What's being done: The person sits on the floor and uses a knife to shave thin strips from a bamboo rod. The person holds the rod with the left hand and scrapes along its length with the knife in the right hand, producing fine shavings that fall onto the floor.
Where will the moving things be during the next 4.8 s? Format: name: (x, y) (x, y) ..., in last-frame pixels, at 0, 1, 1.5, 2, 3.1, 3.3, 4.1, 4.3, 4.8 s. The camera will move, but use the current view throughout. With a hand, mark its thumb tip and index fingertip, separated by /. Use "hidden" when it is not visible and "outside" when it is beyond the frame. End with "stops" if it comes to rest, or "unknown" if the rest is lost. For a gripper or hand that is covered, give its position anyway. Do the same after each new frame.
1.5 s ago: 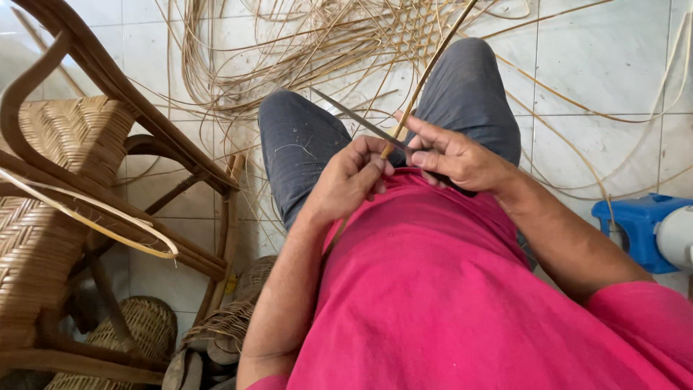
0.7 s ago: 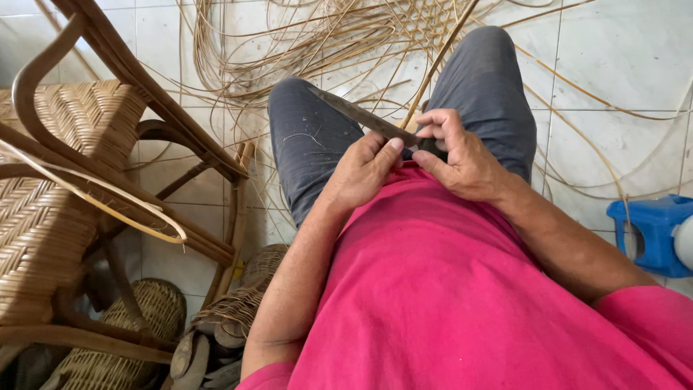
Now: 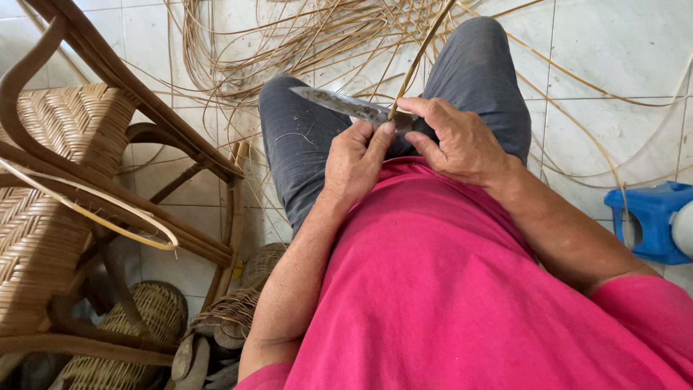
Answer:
black-handled knife: (381, 115) (401, 130) (422, 106) (403, 133) (437, 69) (401, 132) (412, 126) (412, 129) (393, 132)
long thin bamboo strip: (412, 71) (419, 91) (418, 98) (418, 92) (423, 84) (414, 87) (413, 98) (419, 86) (425, 80)
left hand: (383, 125)/(386, 144) (386, 148)/(399, 144) (391, 153)/(404, 137) (388, 155)/(401, 136) (393, 142)/(409, 128) (386, 142)/(400, 140) (396, 144)/(403, 137) (390, 147)/(403, 131) (392, 145)/(406, 137)
right hand: (406, 134)/(396, 100) (435, 149)/(417, 131) (430, 126)/(409, 96) (435, 149)/(413, 138) (463, 98)/(446, 76) (432, 151)/(411, 147) (440, 136)/(423, 132) (438, 135)/(419, 129) (424, 151)/(407, 128)

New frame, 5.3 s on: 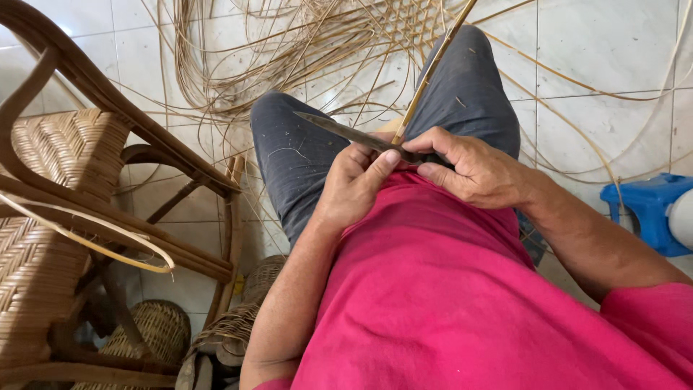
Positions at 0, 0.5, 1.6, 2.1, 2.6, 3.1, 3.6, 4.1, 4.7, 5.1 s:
black-handled knife: (386, 147) (388, 140) (400, 143) (422, 97) (432, 85) (503, 42) (582, 57) (634, 14) (436, 49) (400, 96)
long thin bamboo strip: (418, 95) (411, 99) (408, 97) (408, 103) (417, 109) (426, 109) (437, 127) (478, 86) (404, 96) (385, 101)
left hand: (402, 151)/(409, 140) (391, 148)/(388, 159) (381, 157)/(393, 150) (384, 156)/(396, 149) (391, 165)/(404, 148) (368, 200)/(382, 179) (296, 252)/(307, 249) (341, 107)/(351, 106) (384, 141)/(394, 130) (370, 165)/(383, 153)
right hand: (417, 166)/(402, 148) (417, 158)/(404, 136) (432, 152)/(410, 149) (449, 116)/(433, 110) (449, 104)/(439, 97) (518, 10)/(477, 33) outside outside (432, 28)/(420, 46) (415, 103)/(408, 125)

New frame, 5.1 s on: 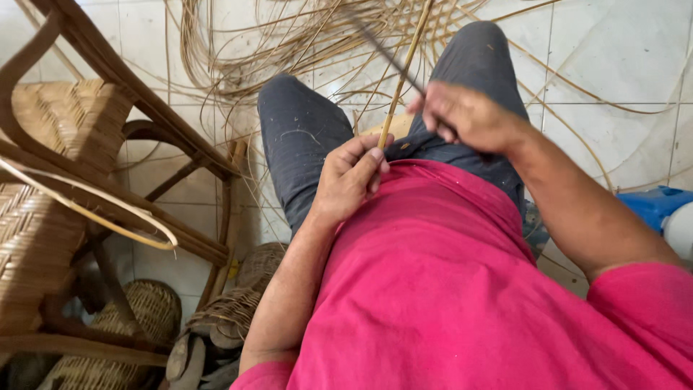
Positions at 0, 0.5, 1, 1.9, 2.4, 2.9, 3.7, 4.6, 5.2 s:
black-handled knife: (414, 85) (403, 137) (437, 156) (452, 168) (456, 129) (412, 156) (457, 90) (411, 119) (408, 146)
long thin bamboo strip: (398, 89) (418, 96) (423, 101) (425, 96) (417, 106) (427, 101) (440, 109) (396, 102) (415, 96)
left hand: (379, 153)/(392, 142) (384, 157)/(395, 169) (393, 164)/(401, 159) (388, 159)/(401, 160) (388, 166)/(399, 168) (389, 169)/(397, 173) (399, 172)/(409, 172) (353, 184)/(361, 189) (353, 183)/(358, 187)
right hand: (429, 93)/(420, 115) (425, 154)/(400, 137) (430, 148)/(403, 116) (431, 151)/(408, 125) (448, 113)/(424, 86) (427, 169)/(398, 146) (469, 101)/(447, 86) (420, 131)/(397, 110) (408, 142)/(387, 136)

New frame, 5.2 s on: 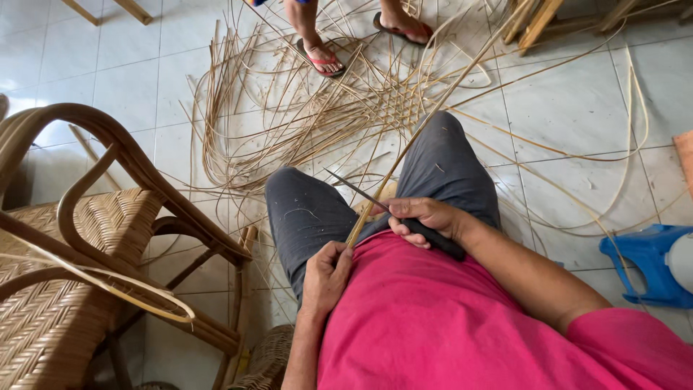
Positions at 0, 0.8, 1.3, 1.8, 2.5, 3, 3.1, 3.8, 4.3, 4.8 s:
black-handled knife: (394, 213) (373, 242) (370, 235) (370, 227) (400, 170) (426, 192) (375, 227) (377, 220) (406, 155) (401, 147)
long thin bamboo strip: (392, 173) (374, 251) (371, 246) (362, 238) (331, 144) (370, 164) (378, 165) (374, 167) (385, 181) (381, 186)
left hand: (349, 250)/(354, 253) (285, 351)/(284, 358) (277, 369)/(279, 378) (271, 355)/(276, 372) (317, 205)/(326, 202) (349, 231)/(361, 234) (355, 230)/(365, 241) (355, 237)/(365, 247) (361, 246)/(369, 247) (362, 222)/(361, 201)
right hand: (393, 210)/(374, 207) (381, 251)/(358, 239) (378, 243)/(355, 238) (385, 245)/(360, 233) (430, 190)/(399, 172) (407, 172)/(386, 154) (396, 235)/(371, 221) (399, 218)/(375, 207) (409, 163)/(395, 159) (378, 169)/(379, 162)

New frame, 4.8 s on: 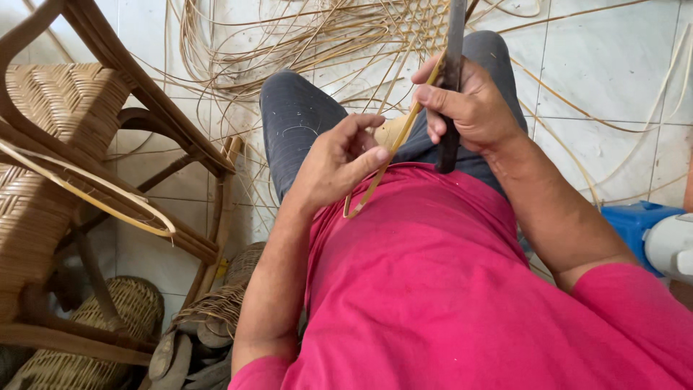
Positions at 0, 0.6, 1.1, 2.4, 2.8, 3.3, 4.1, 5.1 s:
black-handled knife: (453, 65) (436, 66) (482, 65) (448, 70) (443, 80) (465, 73) (422, 89) (430, 81)
long thin bamboo strip: (414, 113) (405, 140) (437, 123) (406, 120) (399, 135) (410, 129) (395, 142) (400, 121)
left hand: (386, 154)/(385, 128) outside outside (384, 166)/(358, 178) (389, 148)/(356, 156) (380, 179)/(378, 148) (383, 96)/(371, 107) (377, 180)/(385, 172)
right hand: (416, 90)/(419, 82) (410, 115)/(398, 96) (447, 97)/(441, 82) (416, 94)/(414, 97) (411, 103)/(410, 107) (433, 85)/(435, 86) (402, 118)/(400, 123) (408, 96)/(402, 95)

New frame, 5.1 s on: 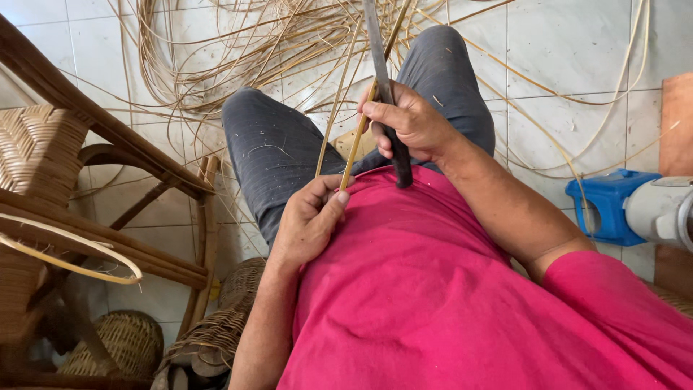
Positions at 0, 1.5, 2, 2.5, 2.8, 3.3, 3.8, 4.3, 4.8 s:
black-handled knife: (384, 87) (349, 173) (363, 174) (367, 153) (334, 162) (353, 176) (373, 168) (375, 167) (403, 178)
long thin bamboo strip: (360, 130) (351, 123) (351, 124) (331, 139) (334, 138) (341, 137) (335, 137) (328, 140) (348, 135)
left hand: (344, 193)/(352, 183) (330, 198)/(345, 194) (333, 214)/(340, 205) (321, 218)/(327, 206) (327, 187)/(338, 183) (327, 192)/(342, 197) (325, 191)/(340, 194) (325, 192)/(334, 201) (329, 194)/(338, 196)
right hand: (364, 104)/(359, 103) (368, 174)/(342, 155) (362, 171)/(338, 162) (344, 132)/(325, 131) (344, 169)/(330, 165) (365, 176)/(338, 157) (356, 168)/(329, 152) (356, 161)/(331, 151) (371, 176)/(344, 166)

